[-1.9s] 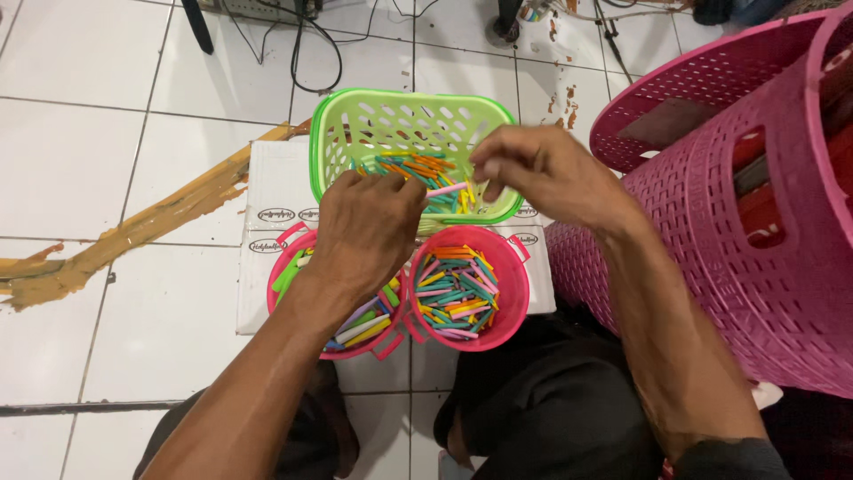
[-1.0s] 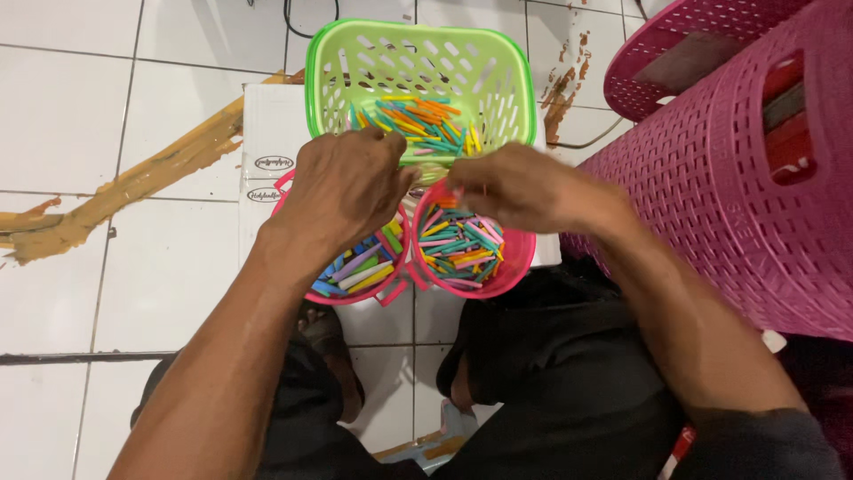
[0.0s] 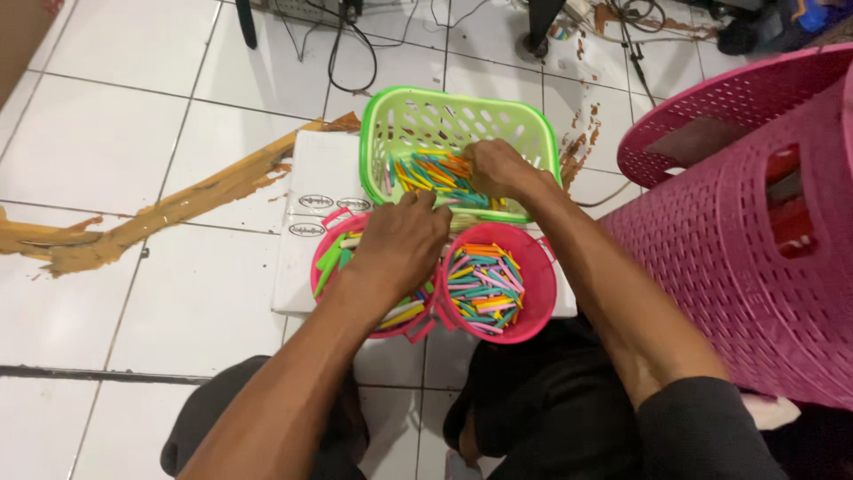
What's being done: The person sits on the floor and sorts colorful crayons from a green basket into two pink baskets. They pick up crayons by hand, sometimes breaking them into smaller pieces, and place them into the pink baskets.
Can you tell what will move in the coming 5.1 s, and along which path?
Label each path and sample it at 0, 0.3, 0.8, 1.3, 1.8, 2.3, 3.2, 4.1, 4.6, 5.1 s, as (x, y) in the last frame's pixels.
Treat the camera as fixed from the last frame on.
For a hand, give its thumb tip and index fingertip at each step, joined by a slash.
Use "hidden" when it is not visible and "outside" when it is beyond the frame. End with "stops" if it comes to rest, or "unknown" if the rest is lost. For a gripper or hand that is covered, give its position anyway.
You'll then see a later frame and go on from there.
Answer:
teal crayon: hidden hidden hidden hidden (470, 171) (491, 217) (489, 209) (500, 248) hidden hidden
left hand: (437, 236)/(436, 224) (433, 252)/(432, 237) (431, 253)/(430, 240) (435, 249)/(431, 237) (430, 223)/(432, 213) (488, 230)/(487, 218) (493, 205)/(484, 213) (463, 203)/(471, 206) (447, 220)/(438, 221) (446, 252)/(444, 229)
right hand: (475, 177)/(469, 174) (471, 177)/(471, 175) (470, 175)/(468, 177) (470, 179)/(473, 177) (498, 166)/(490, 164) (504, 220)/(496, 208) (503, 228)/(501, 222) (526, 250)/(515, 248) (532, 237)/(538, 239) (459, 162)/(456, 165)

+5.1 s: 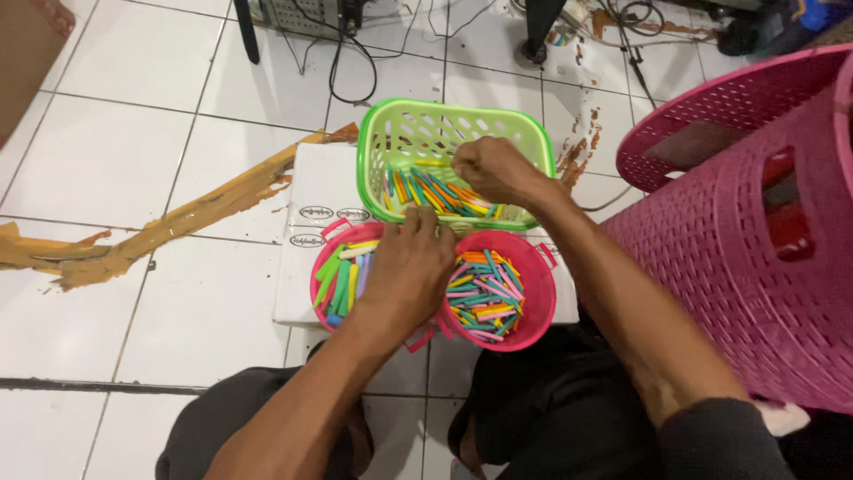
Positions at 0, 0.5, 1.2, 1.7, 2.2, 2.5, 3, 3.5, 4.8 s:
yellow crayon: hidden hidden (444, 154) (475, 219) (507, 221) (504, 224) (503, 224) (493, 218) hidden
left hand: (441, 258)/(439, 235) (444, 258)/(439, 236) (440, 267)/(439, 240) (459, 235)/(461, 195) (482, 228)/(483, 225) (486, 228)/(489, 224) (480, 229)/(485, 226) (472, 225)/(476, 226) (370, 228)/(381, 230)
right hand: (454, 169)/(451, 172) (432, 178)/(435, 177) (446, 163)/(453, 159) (491, 229)/(480, 220) (500, 228)/(494, 217) (505, 230)/(499, 221) (507, 231)/(505, 223) (506, 223)/(502, 216) (412, 179)/(393, 180)

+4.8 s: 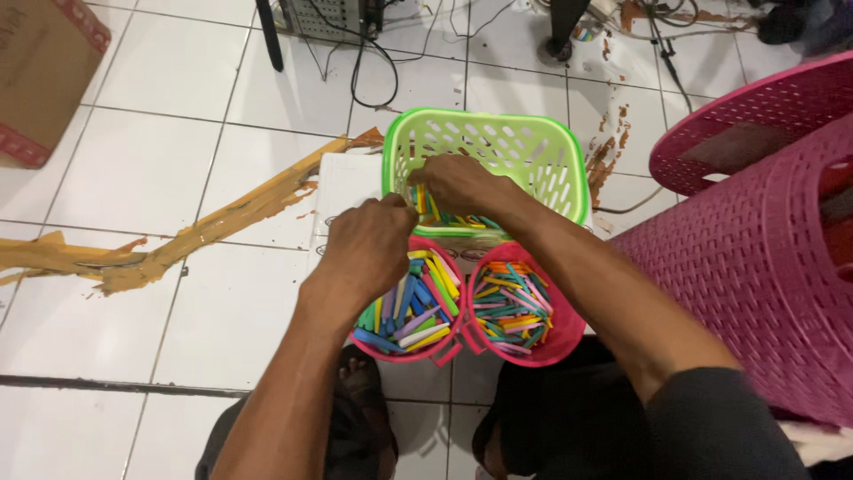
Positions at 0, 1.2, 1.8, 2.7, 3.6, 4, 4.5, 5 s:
teal crayon: hidden hidden (462, 150) (523, 233) (517, 225) (517, 225) (520, 230) hidden
left hand: (392, 240)/(404, 241) (390, 243)/(401, 244) (395, 240)/(404, 235) (502, 239)/(511, 232) (496, 230)/(503, 226) (495, 233)/(506, 230) (498, 241)/(506, 232) (425, 217)/(419, 212)
right hand: (434, 186)/(414, 187) (428, 183)/(424, 182) (479, 189)/(478, 187) (531, 241)/(522, 233) (530, 228)/(522, 220) (533, 229)/(526, 219) (527, 233)/(515, 224) (553, 286)/(551, 283)

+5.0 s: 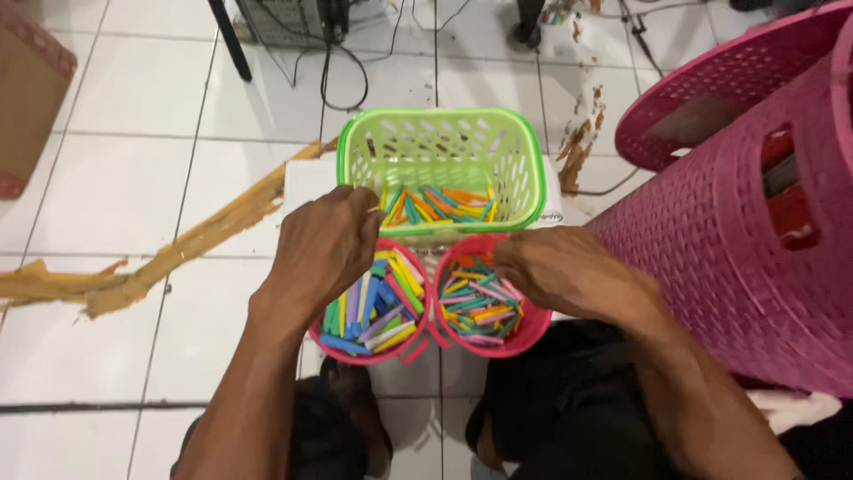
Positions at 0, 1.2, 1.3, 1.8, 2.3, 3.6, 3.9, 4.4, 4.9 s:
pink crayon: hidden hidden hidden hidden (387, 158) (482, 227) (472, 229) (471, 228) (466, 224)
left hand: (374, 219)/(370, 214) (344, 244)/(358, 227) (341, 242)/(357, 226) (340, 245)/(358, 225) (342, 236)/(356, 226) (464, 237)/(470, 229) (465, 240)/(466, 226) (453, 233)/(456, 233) (445, 233)/(450, 231)
right hand: (505, 277)/(506, 275) (396, 187)/(380, 192) (393, 189)/(382, 196) (394, 187)/(388, 192) (393, 166)/(376, 162) (479, 237)/(474, 221) (478, 237)/(470, 225) (486, 235)/(475, 221) (489, 229)/(480, 219)

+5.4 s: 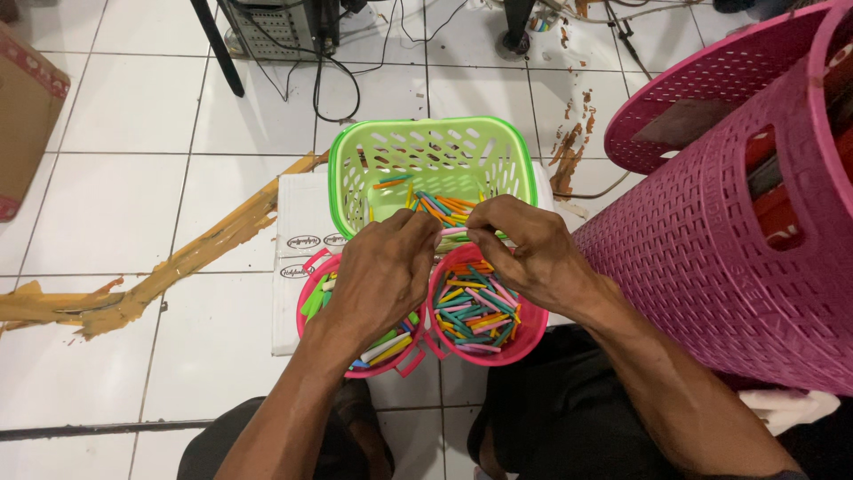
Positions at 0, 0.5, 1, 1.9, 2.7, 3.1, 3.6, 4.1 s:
teal crayon: (395, 177) (395, 177) (395, 177) hidden hidden hidden (463, 240) (464, 236)
left hand: (430, 242)/(437, 240) (424, 244)/(435, 240) (421, 246)/(436, 238) (338, 254)/(357, 243) (346, 262)/(355, 248) (347, 253)/(357, 240) (441, 255)/(448, 228) (449, 252)/(458, 237)
right hand: (476, 231)/(464, 230) (476, 236)/(469, 225) (482, 246)/(473, 245) (396, 193)/(389, 199) (394, 196)/(392, 195) (385, 187)/(380, 182) (458, 231)/(458, 227) (465, 248)/(456, 230)

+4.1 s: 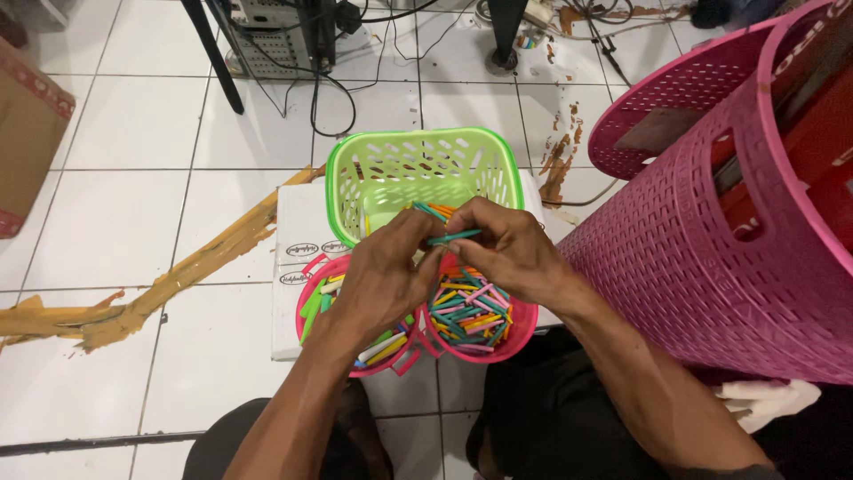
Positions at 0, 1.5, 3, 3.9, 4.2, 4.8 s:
left hand: (440, 250)/(448, 236) (414, 243)/(423, 233) (340, 257)/(351, 246) (331, 262)/(344, 257) (337, 265)/(345, 257) (339, 267)/(345, 254)
right hand: (456, 247)/(446, 231) (465, 236)/(454, 231) (460, 246)/(456, 247) (377, 206)/(369, 217) (382, 211)/(368, 217) (386, 220)/(382, 221)

